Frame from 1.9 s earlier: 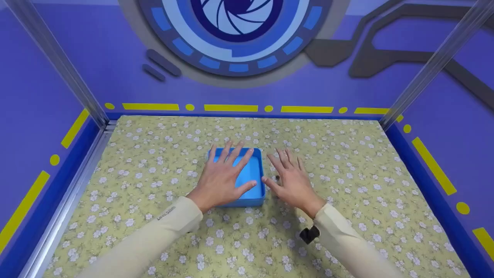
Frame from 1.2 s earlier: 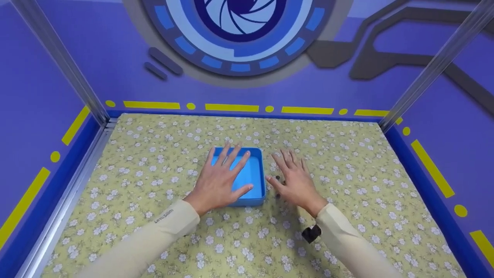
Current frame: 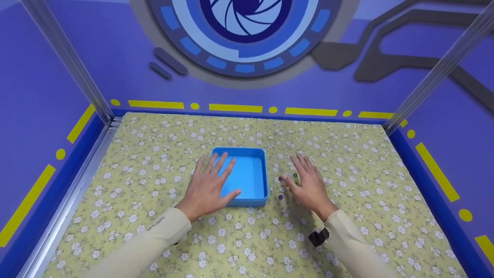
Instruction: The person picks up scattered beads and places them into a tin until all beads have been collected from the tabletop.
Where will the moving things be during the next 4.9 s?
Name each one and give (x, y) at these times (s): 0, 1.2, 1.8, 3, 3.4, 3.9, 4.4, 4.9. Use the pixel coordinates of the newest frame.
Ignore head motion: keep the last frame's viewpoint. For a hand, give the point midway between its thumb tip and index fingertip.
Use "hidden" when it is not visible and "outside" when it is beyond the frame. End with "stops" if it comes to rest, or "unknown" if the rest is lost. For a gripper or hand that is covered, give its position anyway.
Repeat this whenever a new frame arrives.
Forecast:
left hand: (240, 178) (227, 180) (225, 181) (222, 181) stops
right hand: (290, 169) (305, 179) (306, 180) (311, 183) (310, 185) (306, 189) (305, 193) (304, 195)

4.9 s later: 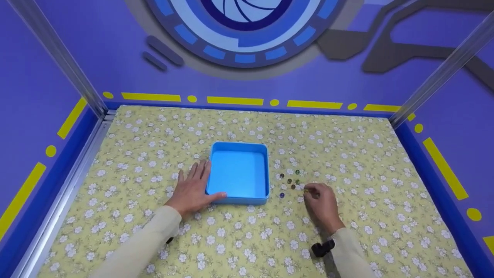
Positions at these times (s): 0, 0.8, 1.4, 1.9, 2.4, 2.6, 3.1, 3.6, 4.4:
green glass bead: (306, 191) (307, 189) (306, 188) (302, 187) (298, 185) (297, 184) (292, 183) (287, 181) (281, 178)
right hand: (307, 193) (307, 191) (306, 190) (302, 190) (299, 188) (297, 186) (292, 184) (288, 183) (281, 180)

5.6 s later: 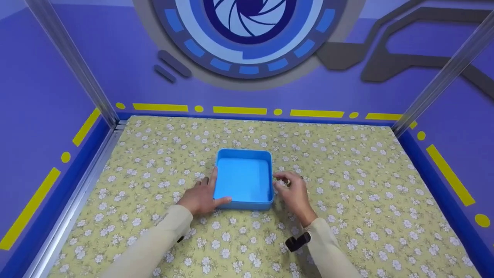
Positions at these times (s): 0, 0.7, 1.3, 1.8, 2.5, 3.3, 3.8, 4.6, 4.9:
green glass bead: (275, 179) (270, 174) (264, 173) (260, 171) (257, 170) (253, 169) (250, 169) stops
right hand: (276, 181) (271, 176) (266, 174) (261, 173) (257, 173) (253, 173) (250, 172) stops

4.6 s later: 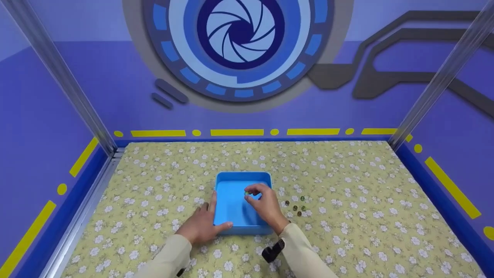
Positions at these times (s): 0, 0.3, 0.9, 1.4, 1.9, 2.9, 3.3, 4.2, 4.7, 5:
green glass bead: (246, 194) (245, 194) (236, 205) (227, 215) (227, 215) hidden hidden hidden hidden hidden
right hand: (247, 196) (246, 196) (244, 196) (247, 195) (251, 193) (268, 187) (273, 186) (282, 187) (287, 185) (289, 184)

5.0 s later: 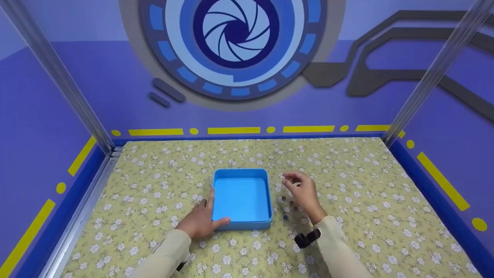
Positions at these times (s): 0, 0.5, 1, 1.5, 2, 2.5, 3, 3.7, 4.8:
right hand: (285, 180) (293, 180) (297, 182) (304, 184) (306, 187) (308, 190) (305, 196) (303, 198) (300, 202)

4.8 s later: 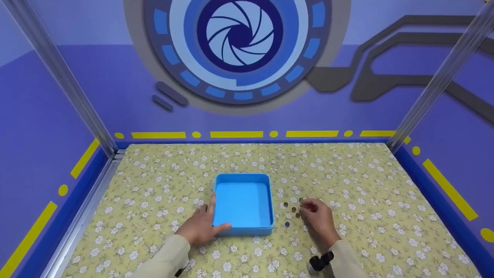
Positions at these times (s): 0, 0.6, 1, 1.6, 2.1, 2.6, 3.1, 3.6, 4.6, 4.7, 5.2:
yellow-green glass bead: (301, 209) (302, 210) (302, 208) (303, 206) (301, 204) (301, 202) (298, 199) (289, 196) (275, 190) (274, 189) (270, 190)
right hand: (303, 208) (303, 212) (304, 211) (305, 208) (304, 206) (303, 204) (299, 200) (291, 199) (277, 192) (276, 191) (272, 192)

